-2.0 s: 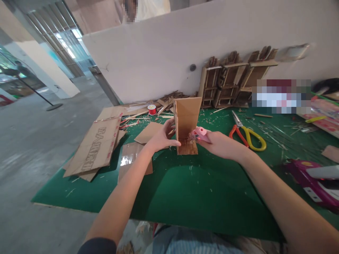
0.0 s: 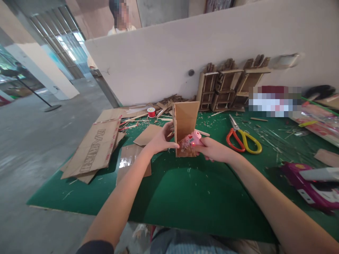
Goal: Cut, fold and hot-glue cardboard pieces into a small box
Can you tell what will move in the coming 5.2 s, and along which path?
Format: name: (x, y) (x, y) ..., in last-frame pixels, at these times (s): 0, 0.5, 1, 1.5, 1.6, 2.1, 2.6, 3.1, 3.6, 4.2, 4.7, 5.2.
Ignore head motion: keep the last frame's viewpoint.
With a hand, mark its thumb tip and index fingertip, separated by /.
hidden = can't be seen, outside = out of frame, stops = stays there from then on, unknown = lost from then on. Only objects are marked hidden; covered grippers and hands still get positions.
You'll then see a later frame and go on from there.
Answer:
small folded cardboard box: (186, 127) (186, 127) (185, 127) (185, 128) (185, 128) (186, 128) (185, 128) (184, 126) (174, 114) stops
pink hot glue gun: (193, 140) (192, 140) (193, 137) (199, 135) (203, 134) (205, 134) (210, 133) (218, 129) (220, 131) (220, 131) (212, 136) (210, 137)
left hand: (180, 147)/(177, 120) (180, 147)/(177, 120) (179, 148)/(177, 120) (179, 147)/(177, 120) (179, 147)/(177, 120) (179, 147)/(177, 120) (180, 147)/(177, 121) (181, 144)/(176, 121) (179, 126)/(167, 108) (173, 126)/(165, 117) (191, 137)/(192, 134) (190, 138)/(191, 137)
right hand: (190, 145)/(196, 151) (190, 146)/(197, 151) (192, 143)/(196, 148) (195, 141)/(200, 146) (198, 140)/(205, 146) (201, 140)/(209, 147) (206, 140)/(215, 147) (213, 135)/(221, 142) (215, 131)/(212, 136) (215, 134)/(212, 136) (207, 138)/(203, 143) (204, 139)/(201, 145)

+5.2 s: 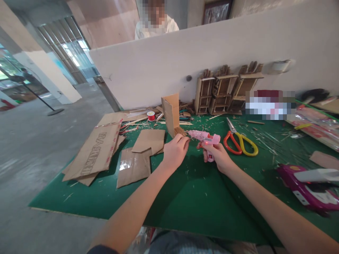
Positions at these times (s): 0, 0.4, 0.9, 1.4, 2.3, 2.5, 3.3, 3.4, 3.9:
left hand: (188, 141)/(189, 140) (186, 143)/(186, 143) (187, 143)/(186, 142) (187, 143)/(187, 141) (186, 145)/(184, 144) (186, 145)/(185, 144) (187, 148)/(187, 149) (189, 147)/(186, 146) (188, 142)/(188, 142)

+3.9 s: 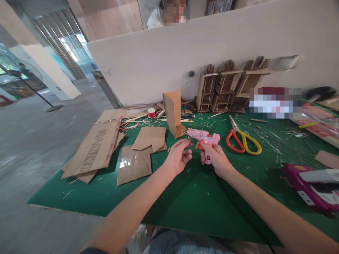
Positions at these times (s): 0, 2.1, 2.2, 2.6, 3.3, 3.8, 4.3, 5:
pink hot glue gun: (206, 139) (209, 136) (210, 135) (208, 137) (208, 135) (202, 128) (198, 126) (191, 130)
long translucent glue stick: hidden hidden hidden hidden (94, 169) (175, 188) (176, 186) (173, 190)
right hand: (201, 140)/(198, 148) (205, 136)/(200, 143) (207, 136)/(201, 143) (205, 136)/(201, 144) (203, 140)/(204, 138) (199, 137)/(203, 129) (200, 136)/(203, 126) (197, 138)/(196, 129)

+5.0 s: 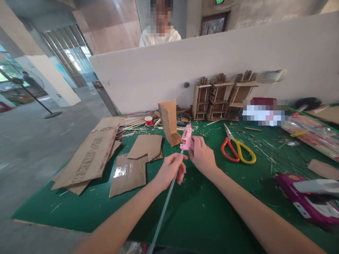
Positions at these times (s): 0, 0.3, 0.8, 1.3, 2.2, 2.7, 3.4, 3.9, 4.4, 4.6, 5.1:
small folded cardboard box: (169, 123) (169, 123) (169, 122) (175, 128) (175, 123) (174, 123) stops
pink hot glue gun: (186, 138) (201, 136) (195, 139) (212, 140) (191, 155) (191, 155) (194, 153) (193, 154) (197, 151) (201, 148) (204, 145)
long translucent glue stick: (166, 202) (232, 198) (257, 154) (286, 169) (266, 172) (267, 173) (270, 170) (269, 171) (277, 168) (279, 169) (280, 168)
left hand: (184, 154)/(187, 158) (176, 149)/(175, 145) (176, 126)/(162, 109) (174, 123)/(155, 105) (165, 101)/(163, 106) (162, 102)/(161, 107) (163, 102)/(161, 108) (162, 102)/(160, 108) (158, 103)/(157, 109) stops
right hand: (192, 146)/(191, 137) (196, 142)/(196, 143) (190, 143)/(191, 149) (203, 144)/(202, 151) (189, 160)/(195, 165) (189, 160)/(197, 165) (192, 157)/(193, 160) (192, 158)/(192, 160) (196, 154)/(194, 156) (198, 152)/(196, 153) (201, 148)/(200, 150)

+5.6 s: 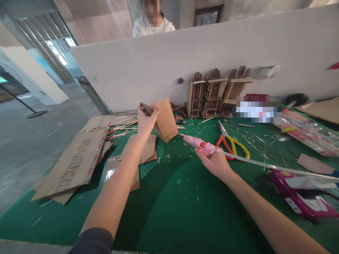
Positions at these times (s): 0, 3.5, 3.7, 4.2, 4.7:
pink hot glue gun: (200, 145) hidden hidden (184, 141) (178, 145)
long translucent glue stick: (275, 167) hidden hidden (256, 166) (253, 173)
left hand: (158, 106)/(144, 100) (163, 115)/(145, 95) (163, 114)/(150, 98) (165, 114)/(150, 99) (166, 115)/(154, 99)

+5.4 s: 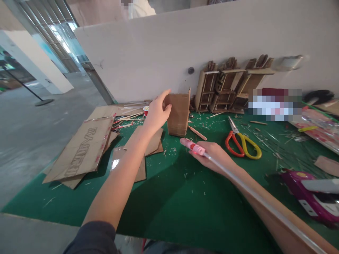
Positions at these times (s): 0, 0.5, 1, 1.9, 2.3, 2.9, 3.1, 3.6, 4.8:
small folded cardboard box: (179, 114) (184, 115) (184, 116) (181, 116) (177, 117) (179, 120) (180, 120) (182, 121) hidden
pink hot glue gun: (183, 144) (181, 148) (184, 146) (199, 144) (216, 133) (204, 123) (201, 121) (201, 123) (195, 146)
long translucent glue stick: (233, 192) (211, 206) (212, 205) (221, 201) (295, 169) (293, 183) (286, 183) (282, 183) (260, 190)
left hand: (173, 106)/(172, 90) (177, 107)/(182, 95) (176, 108)/(182, 94) (171, 107)/(178, 97) (162, 106)/(167, 98) (167, 95)/(165, 99) stops

